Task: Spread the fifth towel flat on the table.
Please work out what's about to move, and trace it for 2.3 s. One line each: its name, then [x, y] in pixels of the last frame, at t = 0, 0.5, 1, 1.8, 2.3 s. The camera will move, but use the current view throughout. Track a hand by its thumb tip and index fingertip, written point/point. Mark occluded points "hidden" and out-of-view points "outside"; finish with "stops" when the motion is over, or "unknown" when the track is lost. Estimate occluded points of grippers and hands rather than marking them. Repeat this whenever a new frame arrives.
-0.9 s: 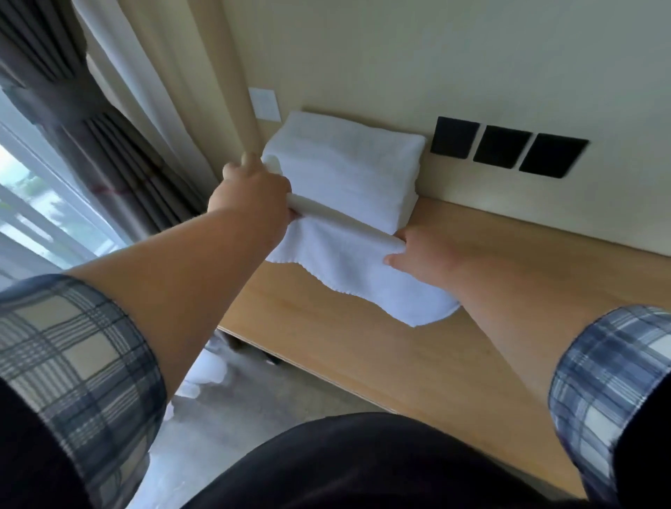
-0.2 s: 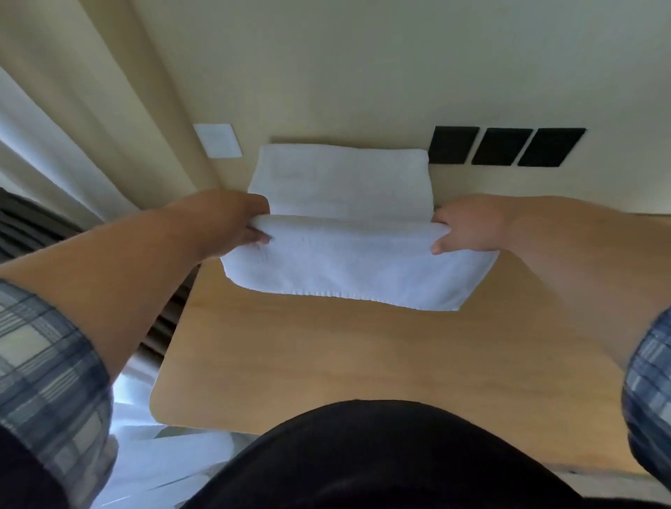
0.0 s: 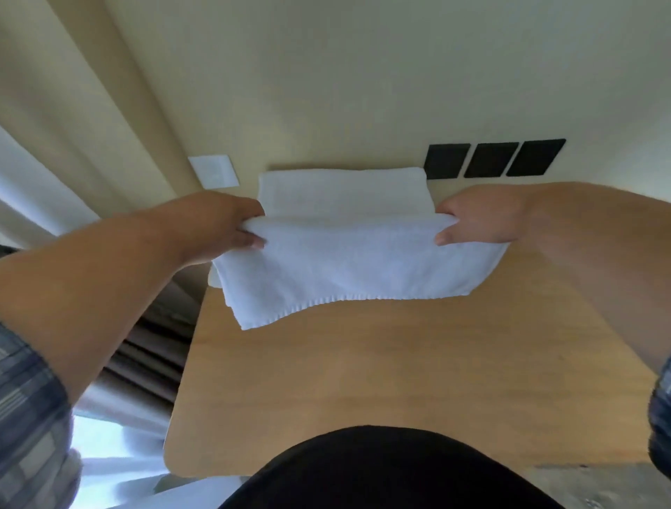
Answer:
white hand towel: [351, 257] [344, 91] [339, 187] stops
left hand: [265, 240]/[261, 228] [218, 86]/[238, 71] [259, 205]/[263, 209] [259, 185]/[236, 151] [300, 186]/[286, 170]
right hand: [432, 237]/[435, 225] [457, 80]/[445, 68] [418, 200]/[409, 203] [424, 188]/[448, 173] [367, 180]/[384, 163]

